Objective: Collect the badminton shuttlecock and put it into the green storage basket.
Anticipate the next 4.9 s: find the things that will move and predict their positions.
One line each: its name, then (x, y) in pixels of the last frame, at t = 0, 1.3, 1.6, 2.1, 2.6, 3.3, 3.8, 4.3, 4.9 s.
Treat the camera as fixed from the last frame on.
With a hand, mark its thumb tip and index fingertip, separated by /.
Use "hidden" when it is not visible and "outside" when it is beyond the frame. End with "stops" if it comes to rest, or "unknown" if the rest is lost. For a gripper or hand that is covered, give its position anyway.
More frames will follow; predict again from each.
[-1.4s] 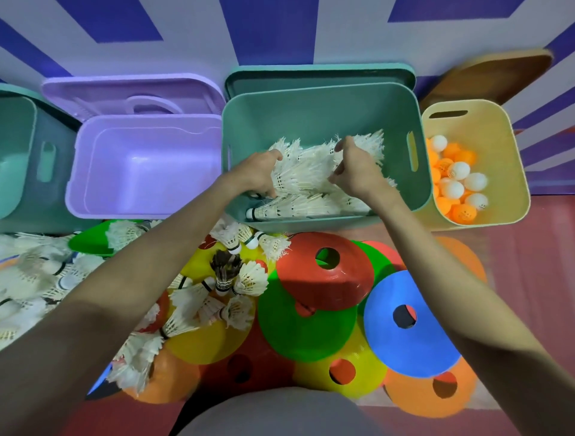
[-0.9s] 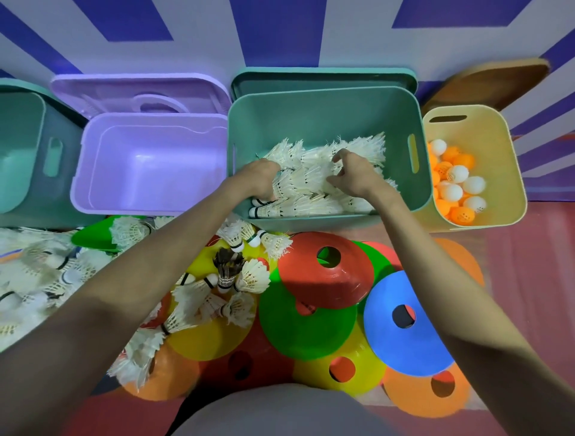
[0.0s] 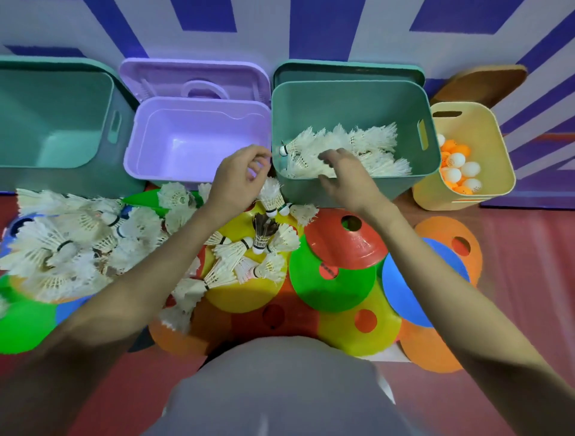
black shuttlecock: (263, 230) (256, 230) (222, 236) (221, 240) (225, 236) (180, 244) (175, 243) (199, 232) (236, 211)
white shuttlecock: (284, 239) (275, 220) (238, 219) (238, 226) (244, 223) (196, 225) (190, 224) (212, 216) (252, 200)
white shuttlecock: (270, 267) (270, 267) (270, 267) (269, 264) (272, 205) (211, 208) (208, 207) (217, 206) (265, 191)
white shuttlecock: hidden hidden hidden hidden hidden (224, 256) (224, 259) (261, 209) (271, 187)
left hand: (265, 164)/(269, 157) (263, 246)/(256, 217) (232, 252)/(217, 225) (229, 254)/(216, 225) (232, 249)/(223, 220) (192, 256)/(170, 228) (189, 252)/(166, 226) (208, 243)/(191, 215) (248, 223)/(238, 193)
right hand: (323, 177)/(322, 158) (275, 238)/(275, 235) (271, 254)/(276, 244) (272, 265)/(276, 270) (280, 224)/(283, 225) (245, 262)/(229, 244) (235, 258)/(230, 242) (258, 223)/(275, 212) (276, 201)/(275, 213)

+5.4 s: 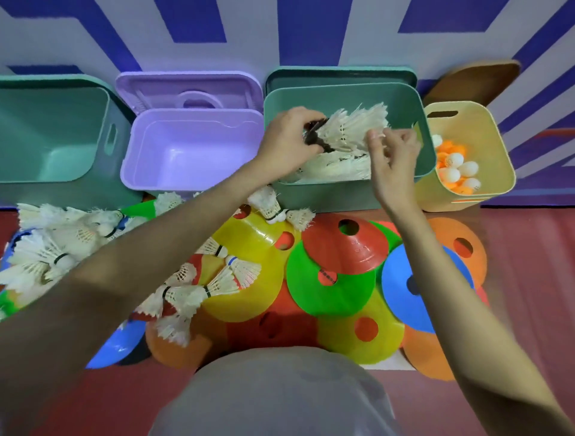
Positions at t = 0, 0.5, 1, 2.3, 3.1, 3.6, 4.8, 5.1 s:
black shuttlecock: (314, 133) (367, 115) (349, 145) hidden (347, 164) stops
white shuttlecock: (333, 130) (382, 115) (362, 141) hidden hidden hidden hidden hidden
white shuttlecock: (351, 127) (399, 110) (374, 135) hidden hidden hidden hidden hidden
white shuttlecock: (371, 121) (413, 106) (384, 131) hidden hidden hidden hidden hidden
white shuttlecock: (265, 201) (265, 201) (265, 201) (265, 201) (262, 201) (225, 220) (208, 249) (216, 247)
white shuttlecock with blue band: (243, 271) (243, 271) (243, 271) (243, 271) (243, 271) (243, 271) (245, 229) (228, 246)
left hand: (321, 149)/(324, 125) (366, 134)/(370, 113) (353, 155)/(347, 142) (294, 144)/(301, 129) (235, 236)/(234, 219) (223, 240)/(217, 224) (203, 270)/(198, 257) (217, 266)/(211, 244)
right hand: (373, 132)/(359, 149) (401, 130)/(407, 118) (393, 128)/(390, 142) (343, 183)/(341, 159) (274, 210)/(272, 213) (260, 234)/(250, 222) (263, 223)/(263, 231) (248, 236)/(245, 244)

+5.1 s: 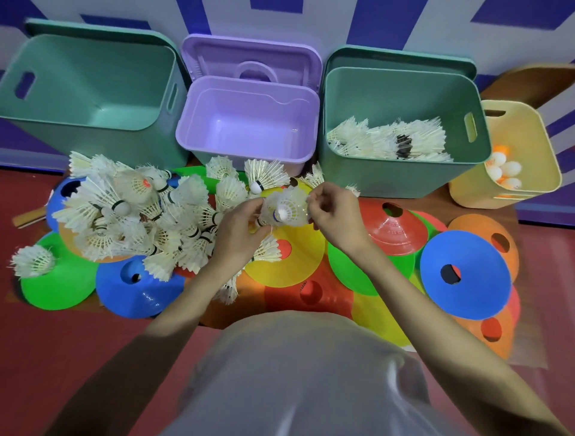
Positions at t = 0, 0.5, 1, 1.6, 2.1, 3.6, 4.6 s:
white shuttlecock: (269, 211) (263, 200) (267, 195) (282, 204) (282, 200) (243, 206) (221, 193)
white shuttlecock with blue band: (289, 207) (270, 190) (275, 183) (289, 198) (289, 194) (251, 200) (230, 185)
white shuttlecock: (314, 176) (310, 179) (309, 183) (300, 191) (298, 187) (256, 194) (236, 176)
white shuttlecock: (351, 191) (351, 191) (351, 191) (351, 191) (341, 194) (262, 189) (242, 163)
left hand: (274, 227)/(270, 205) (268, 216)/(263, 193) (272, 212)/(265, 194) (283, 217)/(280, 200) (285, 217)/(279, 196) (258, 217)/(241, 197) (234, 205)/(217, 180)
right hand: (310, 199)/(310, 205) (319, 190)/(311, 168) (329, 181)/(322, 176) (312, 198)/(312, 201) (339, 203)/(347, 199) (275, 189)/(273, 187) (282, 183)/(281, 184)

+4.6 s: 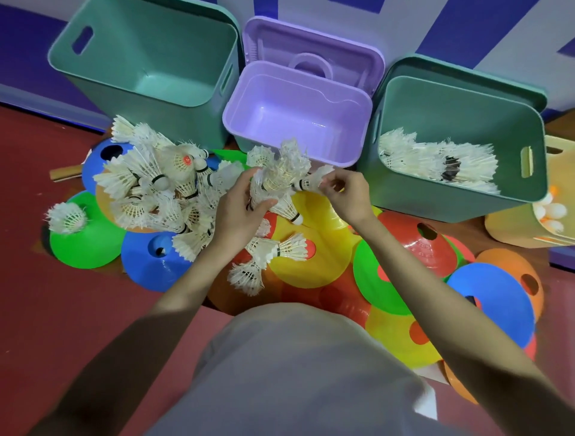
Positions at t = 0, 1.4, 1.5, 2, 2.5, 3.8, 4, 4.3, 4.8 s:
white shuttlecock: (265, 186) (439, 123) (430, 129) (413, 140) hidden hidden hidden hidden hidden
white shuttlecock with blue band: (274, 179) (451, 124) (441, 130) (424, 141) hidden hidden hidden hidden hidden
white shuttlecock: (282, 172) (463, 123) (452, 129) (435, 141) hidden hidden hidden hidden hidden
white shuttlecock: (291, 160) (478, 121) (467, 125) (448, 139) hidden hidden hidden hidden hidden
white shuttlecock: (314, 180) (487, 120) (474, 123) (452, 139) hidden hidden hidden hidden hidden
white shuttlecock: hidden hidden hidden hidden hidden (280, 208) (291, 215) (306, 192) (270, 178)
left hand: (275, 200)/(262, 172) (430, 136)/(437, 110) (417, 140)/(425, 117) (391, 144)/(402, 128) (410, 122)/(415, 112) (263, 190)/(261, 187) (265, 178)/(263, 174) (267, 189)/(259, 181) (277, 201)/(257, 153)
right hand: (324, 185)/(323, 186) (490, 129)/(490, 124) (483, 133)/(477, 131) (460, 148)/(459, 138) (440, 153)/(445, 134) (292, 215)/(288, 201) (302, 215)/(301, 213) (324, 191)/(325, 191) (287, 186)/(289, 186)

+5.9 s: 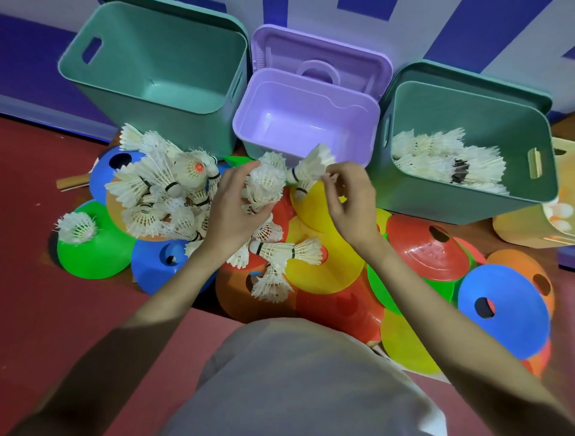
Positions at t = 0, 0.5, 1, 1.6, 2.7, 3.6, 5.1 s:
white shuttlecock: (264, 186) (276, 198) (279, 200) (277, 204) (346, 203) (412, 196) (482, 134)
white shuttlecock: (311, 166) (293, 176) (299, 177) (303, 183) (369, 194) (422, 189) (499, 130)
white shuttlecock: (307, 251) (307, 251) (307, 251) (306, 251) (423, 198) (442, 180) (518, 125)
left hand: (272, 203)/(259, 164) (287, 209)/(278, 167) (290, 213)/(280, 174) (288, 216)/(280, 181) (349, 222)/(355, 187) (416, 216)/(419, 177) (475, 144)/(494, 119)
right hand: (328, 174)/(328, 178) (310, 179)/(309, 180) (316, 190)/(312, 177) (311, 247)/(322, 237) (433, 212)/(429, 203) (443, 208)/(445, 188) (524, 139)/(535, 120)

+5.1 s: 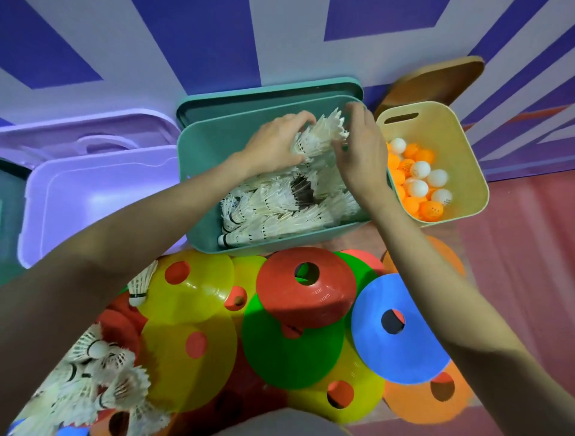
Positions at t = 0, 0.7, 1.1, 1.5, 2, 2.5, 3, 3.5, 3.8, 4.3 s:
white shuttlecock: (307, 144) (274, 167) stops
white shuttlecock: (321, 134) (298, 154) stops
white shuttlecock: (333, 125) (321, 142) stops
white shuttlecock: (141, 283) (141, 283) (141, 283) (141, 283) (128, 280) (32, 306) outside (8, 317) (9, 321) outside
white shuttlecock: (92, 280) (92, 280) (92, 280) (92, 280) (92, 280) (96, 279) (99, 278) (50, 256) (10, 293) outside
left hand: (304, 158)/(312, 123) (237, 176)/(237, 149) (82, 295)/(82, 277) (116, 321)/(116, 314) (138, 298)/(122, 303) (45, 329)/(38, 317) (18, 342)/(4, 329) (21, 342)/(7, 332) (23, 343)/(6, 331) outside
right hand: (345, 139)/(345, 114) (287, 190)/(293, 164) (185, 293)/(173, 266) (155, 300)/(145, 261) (154, 277)/(138, 250) (121, 288)/(91, 268) (122, 290)/(109, 282) (55, 275)/(64, 275) (14, 310)/(18, 312) outside

